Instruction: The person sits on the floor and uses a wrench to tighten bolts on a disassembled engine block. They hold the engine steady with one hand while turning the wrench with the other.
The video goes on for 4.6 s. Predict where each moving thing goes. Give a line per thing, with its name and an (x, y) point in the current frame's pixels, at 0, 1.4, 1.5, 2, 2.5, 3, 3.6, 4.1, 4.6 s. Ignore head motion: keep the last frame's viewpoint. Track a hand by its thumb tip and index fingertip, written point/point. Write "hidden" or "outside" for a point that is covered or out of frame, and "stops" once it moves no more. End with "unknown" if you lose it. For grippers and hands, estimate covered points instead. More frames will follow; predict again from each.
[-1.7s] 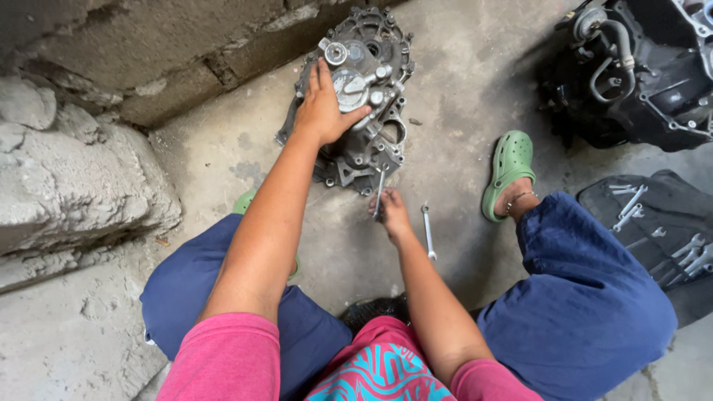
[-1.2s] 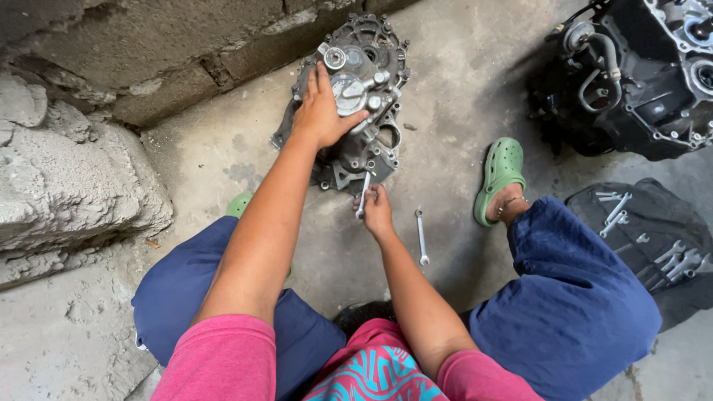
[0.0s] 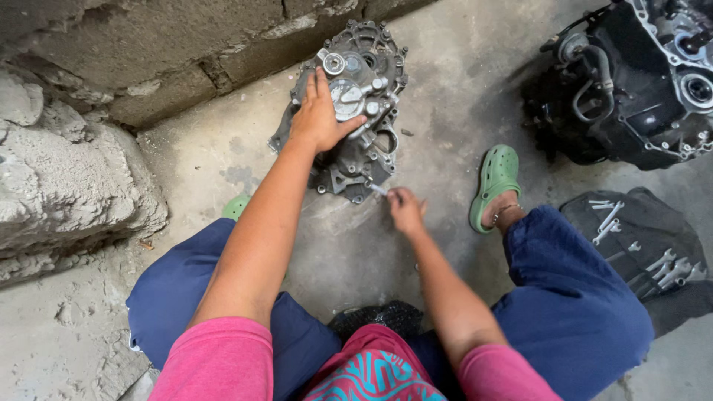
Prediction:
silver combination wrench: (387, 194) (366, 197) (385, 181) (386, 163) (374, 196) (353, 198) (368, 191) (386, 182) (387, 167)
right hand: (388, 190)/(389, 190) (361, 185)/(359, 188) (385, 182)/(381, 181) (391, 164)/(406, 159) (373, 186)/(368, 192) (355, 182)/(350, 183) (366, 181)/(362, 183) (386, 181)/(389, 181) (388, 168)/(394, 167)

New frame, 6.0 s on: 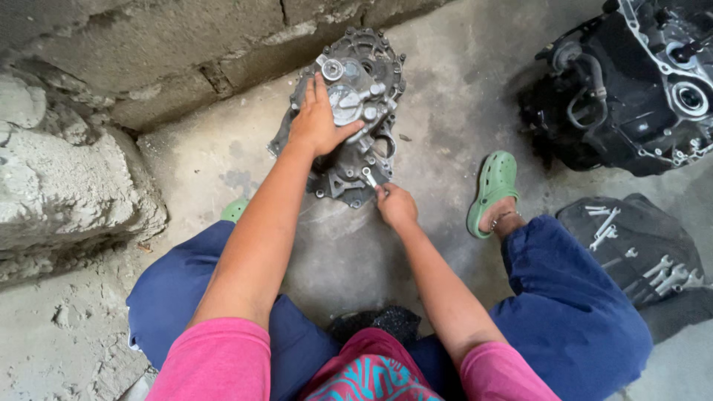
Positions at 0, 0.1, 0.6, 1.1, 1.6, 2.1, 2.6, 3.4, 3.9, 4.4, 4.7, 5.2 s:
silver combination wrench: (378, 187) (378, 188) (380, 163) (379, 186) (382, 183) (386, 163) (382, 185) (385, 182) (385, 162) (377, 188) (381, 186) (383, 163)
left hand: (361, 128)/(311, 73) (361, 127)/(311, 73) (360, 126)/(310, 71) (360, 125)/(310, 71) (362, 126)/(312, 71) (362, 127)/(311, 72) (361, 125)/(311, 70) (364, 127)/(314, 72) (364, 126)/(313, 71) (363, 125)/(313, 70) (364, 126)/(313, 72) (358, 110)/(310, 78)
right hand: (378, 187)/(383, 190) (376, 188)/(381, 193) (384, 161)/(386, 153) (376, 185)/(380, 189) (379, 180)/(381, 181) (383, 172)/(389, 159) (385, 191)/(384, 178) (390, 187)/(381, 176) (397, 165)/(390, 156) (374, 186)/(371, 182) (378, 185)/(379, 180) (390, 164)/(390, 156)

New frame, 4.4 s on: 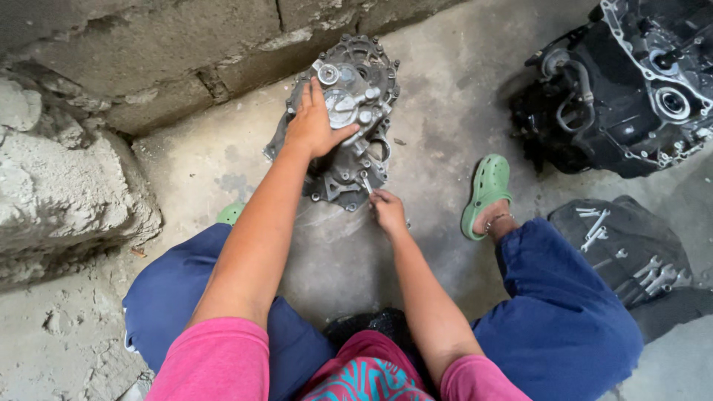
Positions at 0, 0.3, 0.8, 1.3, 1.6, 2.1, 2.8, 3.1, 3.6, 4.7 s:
silver combination wrench: (371, 193) (375, 191) (377, 168) (376, 193) (373, 191) (377, 171) (376, 194) (375, 196) (386, 174) (380, 187)
left hand: (357, 130)/(308, 76) (358, 131)/(308, 78) (352, 115)/(305, 85) (358, 89)/(306, 80) (349, 88)/(305, 81) stops
right hand: (368, 190)/(365, 186) (372, 189)/(373, 185) (384, 169)/(384, 161) (378, 195)/(377, 194) (372, 190)/(374, 195) (380, 172)/(392, 166) (375, 199)/(380, 201) (372, 194)/(370, 205) (391, 176)/(395, 175) (383, 189)/(386, 190)

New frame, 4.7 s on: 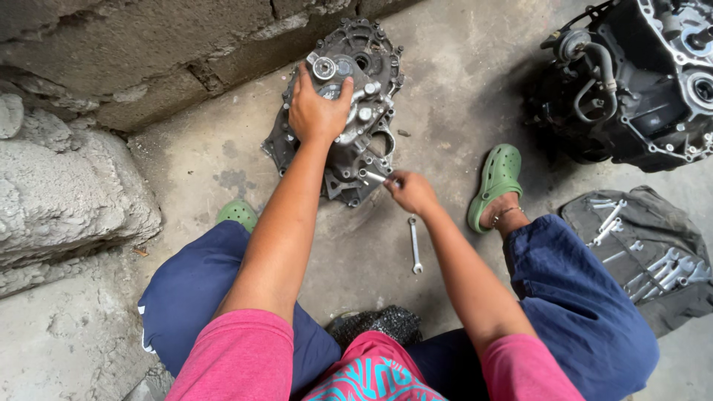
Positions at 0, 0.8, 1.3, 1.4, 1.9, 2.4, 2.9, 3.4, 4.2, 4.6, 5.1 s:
silver combination wrench: (382, 180) (384, 157) (384, 181) (383, 185) (382, 180) (389, 170) (376, 188) (384, 167) (376, 187) (380, 184) (384, 161)
right hand: (386, 182)/(389, 183) (389, 159)/(393, 152) (382, 183)/(382, 186) (381, 186)/(382, 190) (379, 180)/(380, 188) (394, 171)/(399, 168) (377, 187)/(378, 195) (388, 168)/(394, 166) (374, 186)/(371, 195) (377, 184)/(375, 194) (388, 163)/(396, 155)

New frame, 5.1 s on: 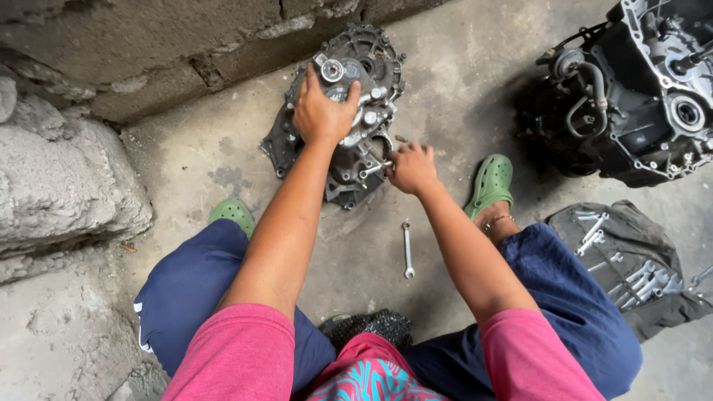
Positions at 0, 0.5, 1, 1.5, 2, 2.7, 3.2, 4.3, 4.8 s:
silver combination wrench: (381, 167) (379, 189) (382, 179) (395, 178) (374, 191) (375, 194) (381, 170) (375, 193) (382, 166)
right hand: (385, 169)/(392, 161) (379, 189)/(381, 193) (380, 180)/(384, 180) (393, 182)/(393, 182) (375, 193)/(371, 198) (371, 190)/(370, 202) (385, 174)/(388, 169) (369, 186)/(372, 200) (382, 171)/(390, 163)

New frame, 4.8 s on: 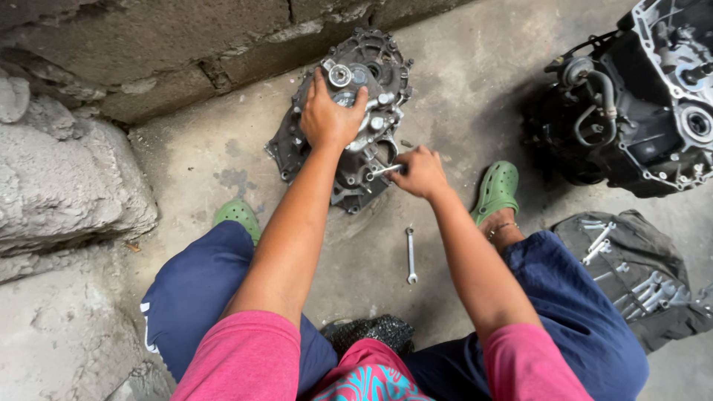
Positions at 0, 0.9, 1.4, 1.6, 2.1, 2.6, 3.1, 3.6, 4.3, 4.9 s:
silver combination wrench: (388, 170) (384, 189) (396, 174) (381, 194) (378, 203) (385, 170) (387, 190) (378, 192) (389, 188) (378, 191)
right hand: (387, 175)/(396, 168) (375, 186)/(378, 196) (393, 177)/(399, 179) (379, 194)/(380, 202) (371, 189)/(372, 204) (385, 176)/(393, 168) (384, 192)/(386, 198) (372, 186)/(374, 200) (386, 189)/(391, 187) (373, 185)/(371, 195)

